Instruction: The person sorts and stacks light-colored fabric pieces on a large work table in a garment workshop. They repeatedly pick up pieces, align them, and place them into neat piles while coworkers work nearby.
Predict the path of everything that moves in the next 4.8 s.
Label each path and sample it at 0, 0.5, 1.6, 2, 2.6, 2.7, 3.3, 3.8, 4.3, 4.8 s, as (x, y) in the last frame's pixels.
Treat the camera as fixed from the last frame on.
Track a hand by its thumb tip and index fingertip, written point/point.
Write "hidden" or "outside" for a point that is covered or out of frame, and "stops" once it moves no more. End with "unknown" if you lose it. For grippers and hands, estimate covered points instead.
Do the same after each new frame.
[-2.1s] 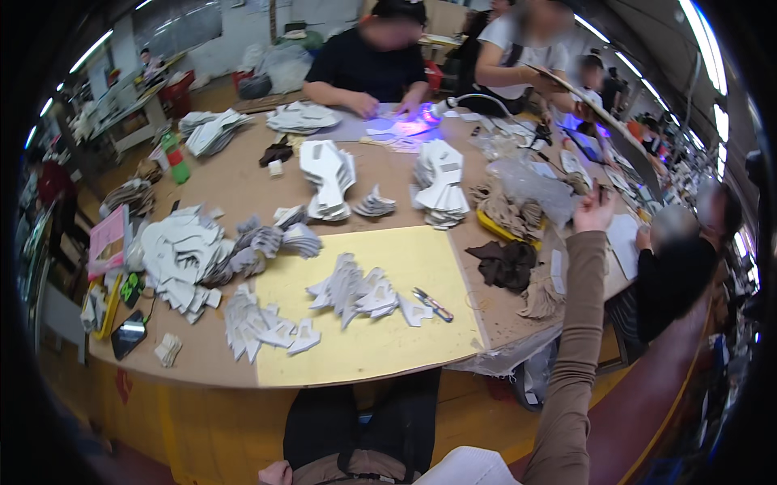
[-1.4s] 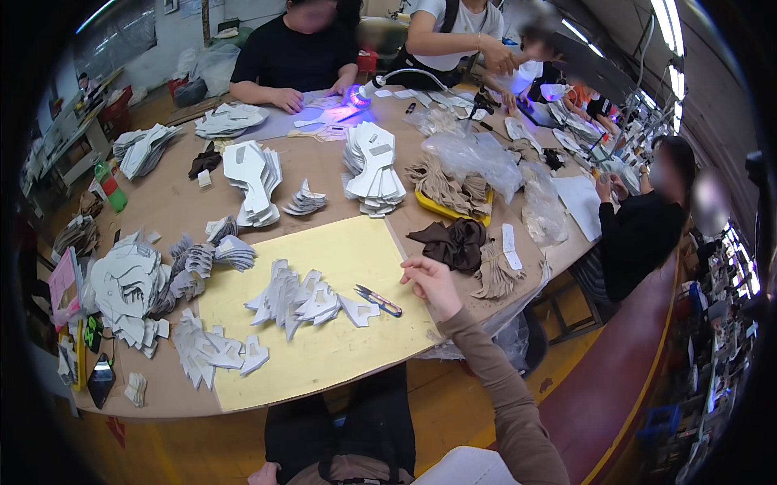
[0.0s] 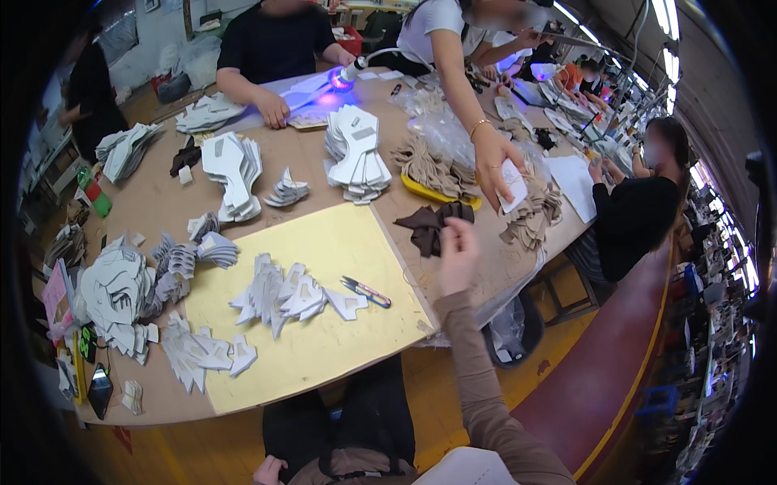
clear plastic bag: (439, 131) (439, 131) (575, 130) (571, 133) (497, 100) (476, 143) (476, 143) (476, 143) (476, 143) hidden
tan fabric bundle with white label: (531, 216) (531, 216) (531, 216) (531, 216) (531, 216) (531, 216) (531, 216) (497, 215) (509, 212) (510, 219)
right hand: (449, 231)/(449, 223) (430, 177)/(434, 161) (619, 107)/(617, 101) (617, 106)/(616, 102) (519, 103)/(521, 84) (472, 128)/(474, 108) (510, 200)/(506, 188) (499, 236)/(514, 204) (495, 235)/(519, 211) (430, 225)/(430, 209)

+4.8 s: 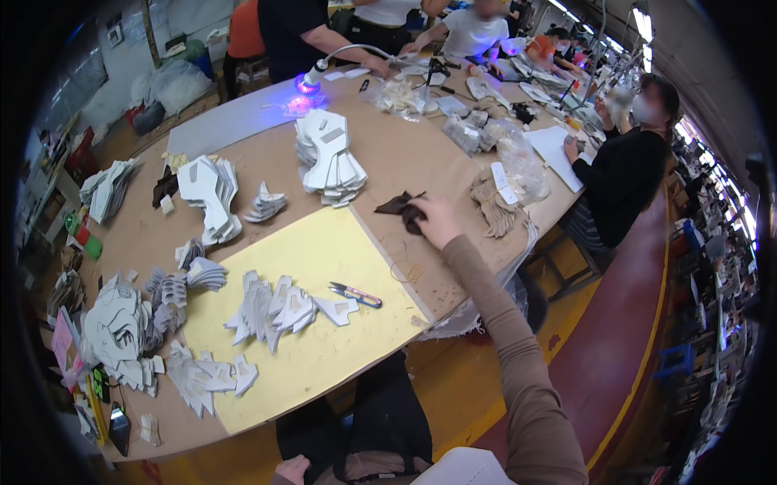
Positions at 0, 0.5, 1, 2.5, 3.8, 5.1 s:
dark brown fabric bundle: (407, 211) (427, 168) stops
thread snips: (357, 295) (357, 295) (357, 295) (357, 295) (357, 295) (374, 293)
right hand: (414, 217)/(411, 201) (458, 219)/(471, 198) (438, 254)/(441, 244) (395, 287)/(393, 276) (434, 310)/(455, 293) (385, 286)/(383, 276)

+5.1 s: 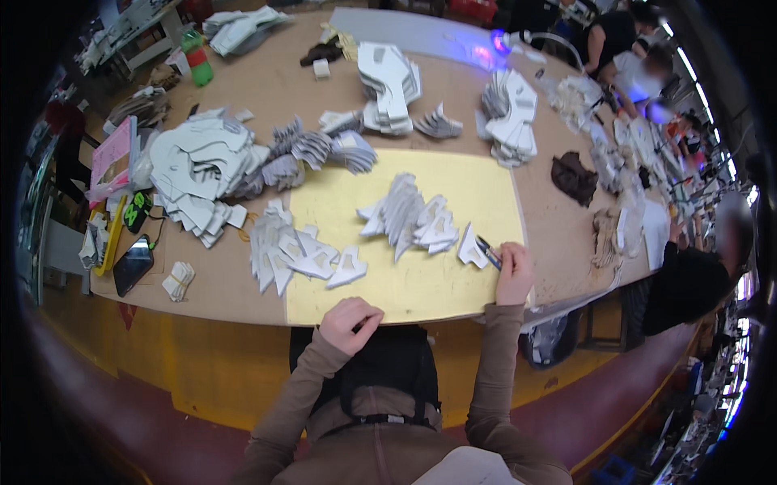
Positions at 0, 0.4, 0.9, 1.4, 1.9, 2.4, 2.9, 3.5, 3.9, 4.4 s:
thread snips: (490, 253) (509, 263) (479, 273) (412, 306) (405, 306) (417, 297) (409, 294) (420, 280) (418, 273) (410, 286)
small pointed white fabric piece: (470, 249) (470, 249) (462, 261) (390, 282) (390, 286) (393, 283) (392, 285) (387, 281) (388, 265) (387, 257)
left hand: (376, 320)/(376, 318) (373, 311)/(376, 306) (379, 320)/(382, 310) (379, 303)/(381, 295) (383, 310)/(382, 299) (385, 307)/(388, 295) (382, 307)/(383, 297) (386, 283)/(383, 278) (392, 266)/(390, 268) (395, 259)/(384, 262)
right hand: (504, 252)/(506, 243) (493, 259)/(501, 250) (449, 277)/(460, 262) (394, 303)/(394, 290) (397, 297)/(396, 290) (398, 298)/(403, 289) (390, 297)/(398, 289) (398, 284)/(399, 282) (400, 272)/(402, 272) (408, 269)/(410, 273)

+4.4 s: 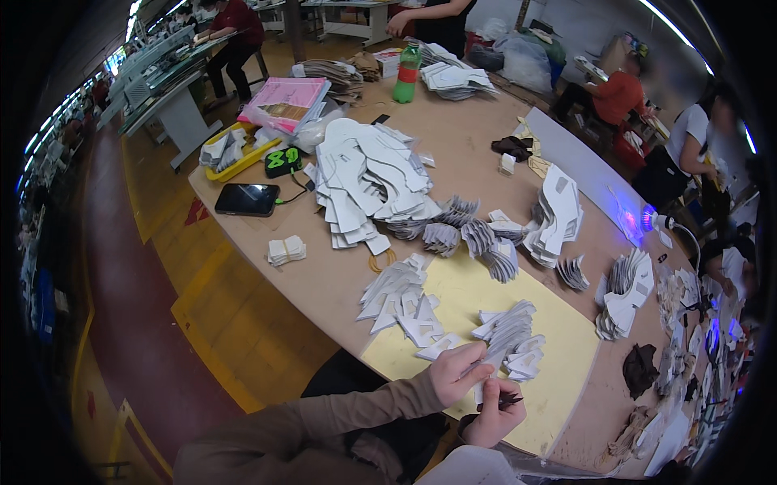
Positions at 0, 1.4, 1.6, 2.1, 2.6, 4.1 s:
thread snips: (506, 401) (537, 401) (553, 405) (573, 419) stops
small pointed white fabric piece: (488, 364) (526, 371) (540, 385) (547, 385) hidden hidden
fanned stack of small white fabric pieces: (512, 338) (512, 338) (512, 338) (514, 333) (548, 356) (579, 381)
loose pile of small white fabric pieces: (403, 303) (403, 303) (403, 304) (426, 322) (480, 342) (524, 344)
bunch of rubber bands: (382, 259) (382, 259) (382, 259) (382, 259) (382, 259) (407, 279)
left hand: (489, 368)/(478, 364) (437, 331)/(429, 341) (396, 295)/(379, 254) (430, 356)/(426, 287) (478, 372)/(494, 318) (405, 280)/(411, 275)
right hand: (490, 379)/(489, 383) (528, 382)/(518, 389) (545, 394)/(550, 396) (468, 349)/(485, 322) (521, 356)/(526, 343) (516, 360)/(532, 338)

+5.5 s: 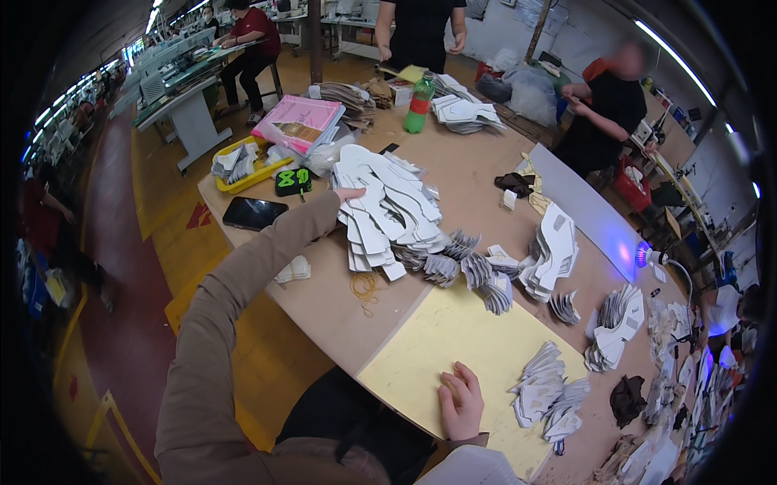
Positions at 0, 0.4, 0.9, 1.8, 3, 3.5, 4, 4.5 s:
stack of large white fabric cutouts: (384, 204) (399, 174) (469, 171) (452, 369) (521, 322) (494, 343) (361, 354) (272, 319)
left hand: (365, 188)/(367, 193) (383, 168)/(377, 162) (390, 188)/(401, 161) (405, 373)/(418, 339) (465, 380)/(489, 368) (470, 322)/(509, 321) (363, 316)/(414, 315) (287, 320)/(317, 320)
right hand: (443, 389)/(445, 376) (445, 387)/(445, 377) (475, 373)/(532, 342) (470, 409)/(492, 381) (523, 403)/(588, 371) (506, 412)/(572, 383) (384, 427)/(438, 399) (456, 308)/(495, 289)

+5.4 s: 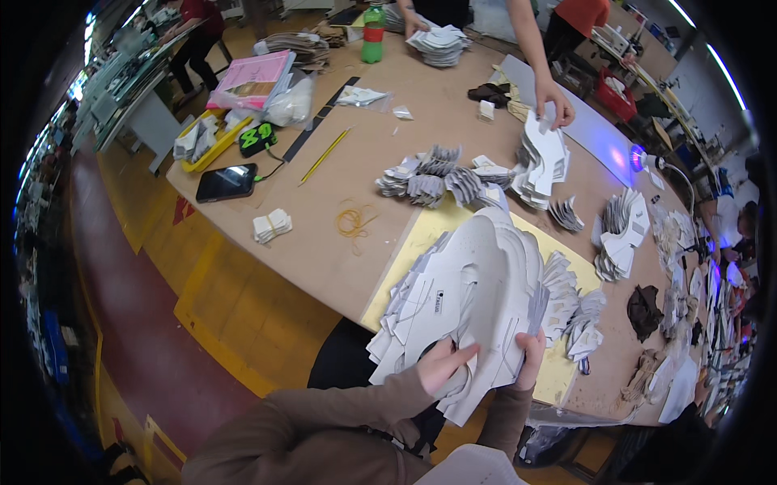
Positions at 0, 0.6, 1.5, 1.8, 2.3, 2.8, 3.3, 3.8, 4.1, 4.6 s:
stack of large white fabric cutouts: (461, 309) (459, 313) (456, 316) (455, 315) (457, 316) (457, 313) (466, 314) (410, 321) (395, 319) (424, 289)
bunch of rubber bands: (353, 223) (356, 225) (335, 150) (328, 129) (334, 137) stops
left hand: (474, 347)/(482, 335) (369, 234)/(365, 205) (333, 141)/(330, 138) (324, 114)/(320, 103) (344, 210)/(340, 206) (377, 212)/(384, 192) (416, 312)/(419, 251) (305, 254)/(326, 224) (342, 238)/(377, 231) (374, 253)/(378, 241)
right hand: (523, 334)/(519, 309) (502, 347)/(514, 316) (501, 345)/(507, 312) (500, 345)/(506, 312) (505, 343)/(510, 312) (499, 341)/(507, 314) (480, 367)/(506, 326) (461, 381)/(500, 321) (439, 337)/(471, 288) (467, 310)/(464, 294)

